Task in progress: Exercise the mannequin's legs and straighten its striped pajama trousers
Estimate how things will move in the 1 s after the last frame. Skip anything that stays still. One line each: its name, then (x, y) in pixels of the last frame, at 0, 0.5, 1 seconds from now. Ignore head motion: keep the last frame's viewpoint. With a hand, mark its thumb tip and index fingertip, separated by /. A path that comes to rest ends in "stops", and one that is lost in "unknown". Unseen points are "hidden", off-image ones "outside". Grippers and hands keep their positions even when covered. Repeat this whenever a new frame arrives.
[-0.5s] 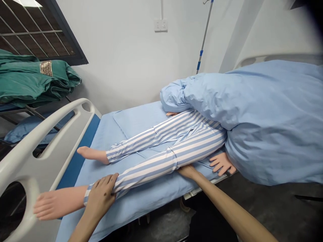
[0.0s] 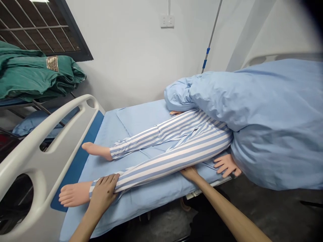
left hand: (112, 188)/(119, 176) (113, 187)/(117, 175) (119, 185)/(123, 174)

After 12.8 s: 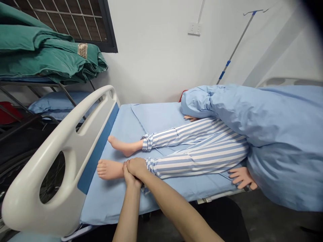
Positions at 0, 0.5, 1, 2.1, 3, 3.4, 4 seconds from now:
left hand: (102, 164)/(101, 158) (130, 170)/(138, 167) (113, 176)/(99, 171) (115, 136)/(115, 139) (117, 137)/(117, 139) (116, 139)/(113, 139) (116, 138)/(115, 140)
right hand: (129, 165)/(130, 167) (128, 167)/(131, 166) (132, 166)/(130, 160) (125, 156)/(131, 143) stops

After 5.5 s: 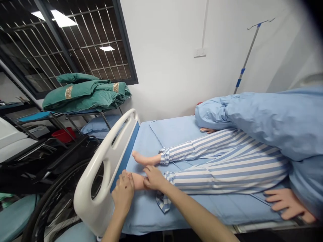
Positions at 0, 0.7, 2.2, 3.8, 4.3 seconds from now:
left hand: (131, 177)/(126, 171) (135, 170)/(134, 173) unknown
right hand: (146, 180)/(145, 171) (147, 194)/(148, 179) (146, 195)/(149, 180) (148, 163)/(148, 161) (147, 155)/(148, 158)

